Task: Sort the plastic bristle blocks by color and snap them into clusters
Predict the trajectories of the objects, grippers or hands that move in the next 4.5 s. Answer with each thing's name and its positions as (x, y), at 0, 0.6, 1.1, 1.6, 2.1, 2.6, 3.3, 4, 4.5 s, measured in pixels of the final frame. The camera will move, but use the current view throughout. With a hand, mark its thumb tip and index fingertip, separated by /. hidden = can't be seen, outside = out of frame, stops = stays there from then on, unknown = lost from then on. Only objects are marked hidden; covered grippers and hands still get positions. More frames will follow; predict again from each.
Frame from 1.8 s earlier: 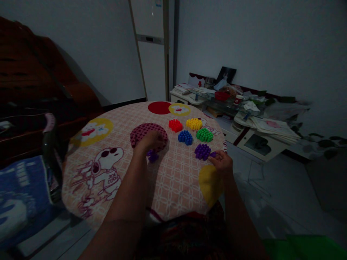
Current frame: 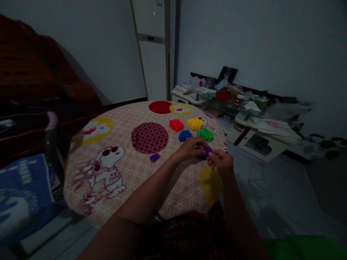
purple block: (208, 150) (210, 158) (208, 158) hidden hidden hidden hidden hidden hidden
purple block: (155, 157) (155, 157) (155, 157) (156, 158) (208, 150) (217, 153) (211, 160) hidden hidden
left hand: (204, 153)/(207, 149) (193, 142)/(194, 141) (176, 147)/(177, 146) (160, 158)/(163, 156) (205, 154)/(206, 149) (203, 145)/(204, 140) (203, 166)/(204, 140) stops
right hand: (208, 153)/(208, 154) (209, 160)/(209, 160) (207, 157)/(211, 159) (213, 153)/(214, 156) (202, 158)/(202, 158) (218, 154)/(218, 159) (210, 163)/(211, 164) (208, 164)/(210, 152) (206, 163)/(208, 151)

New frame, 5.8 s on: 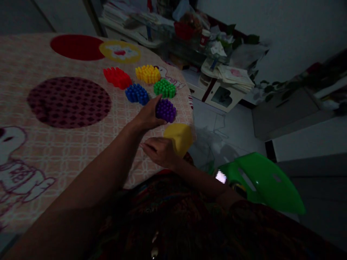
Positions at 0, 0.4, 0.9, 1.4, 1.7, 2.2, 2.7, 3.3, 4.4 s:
cluster of purple blocks: (166, 110) (166, 110) (168, 114) (160, 104) (133, 103) (93, 121) (58, 113) (77, 125) hidden
cluster of blue blocks: (137, 94) (137, 94) (137, 94) (137, 94) (104, 88) (52, 73) (54, 72) hidden hidden
cluster of green blocks: (165, 89) (165, 89) (165, 89) (147, 91) (136, 92) (90, 99) (71, 102) (53, 114) hidden
cluster of red blocks: (118, 77) (118, 77) (118, 77) (118, 77) (118, 77) (99, 74) (113, 77) (77, 102) hidden
cluster of yellow blocks: (148, 74) (148, 74) (148, 74) (148, 74) (148, 74) (148, 74) (137, 79) (99, 98) (58, 99)
pile of mixed colored blocks: hidden hidden hidden hidden hidden hidden hidden (80, 108) (64, 110)
left hand: (167, 122)/(163, 95) (168, 120)/(163, 95) (173, 126)/(170, 102) (172, 120)/(171, 113) (127, 109)/(126, 98) (56, 87)/(56, 76) (128, 108)/(129, 103) (33, 87)/(29, 78) (6, 66)/(27, 70)
right hand: (140, 148)/(145, 152) (140, 148)/(146, 153) (167, 127)/(167, 132) unknown

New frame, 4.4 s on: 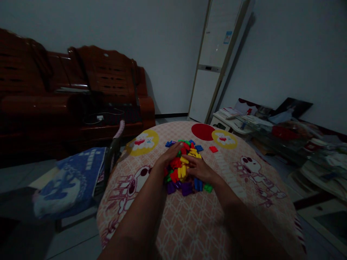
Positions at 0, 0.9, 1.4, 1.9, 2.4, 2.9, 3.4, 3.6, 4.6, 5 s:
red block: (214, 149) (214, 149) (212, 148) (205, 155) hidden hidden hidden hidden hidden hidden
green block: hidden hidden hidden hidden (199, 157) (214, 151) (227, 158) (223, 156) stops
green block: hidden hidden hidden hidden hidden hidden hidden (199, 159) (212, 153) (222, 153)
left hand: (182, 144)/(184, 143) (188, 166)/(193, 163) (174, 151)/(172, 143) (186, 160)/(190, 153) (194, 156)/(196, 151) (197, 154)/(199, 149) (197, 159)/(199, 153) (196, 161)/(200, 156) (199, 152)/(198, 152) (189, 148)/(188, 147)
right hand: (187, 171)/(182, 157) (188, 151)/(186, 151) (210, 145)/(209, 144) (208, 155)/(205, 151) (197, 163)/(196, 154) (214, 154)/(213, 154) (226, 158)/(227, 160) (222, 157)/(224, 158) (212, 154)/(211, 153) (224, 154)/(224, 157)

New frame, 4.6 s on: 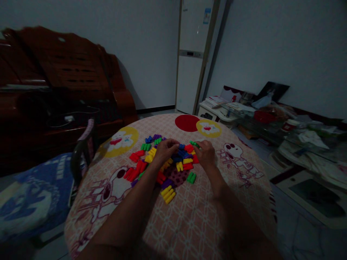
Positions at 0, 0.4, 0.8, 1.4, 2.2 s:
green block: (194, 144) (205, 144) (205, 144) (205, 146) (206, 147)
green block: hidden hidden (160, 140) (158, 141) (167, 147)
left hand: (179, 146)/(179, 145) (169, 142)/(169, 141) (159, 139)/(160, 137) (155, 141)/(157, 138) (165, 152)/(164, 150)
right hand: (194, 146)/(193, 145) (207, 144)/(207, 147) (204, 146)/(205, 148) (205, 148)/(205, 149) (211, 144)/(209, 144)

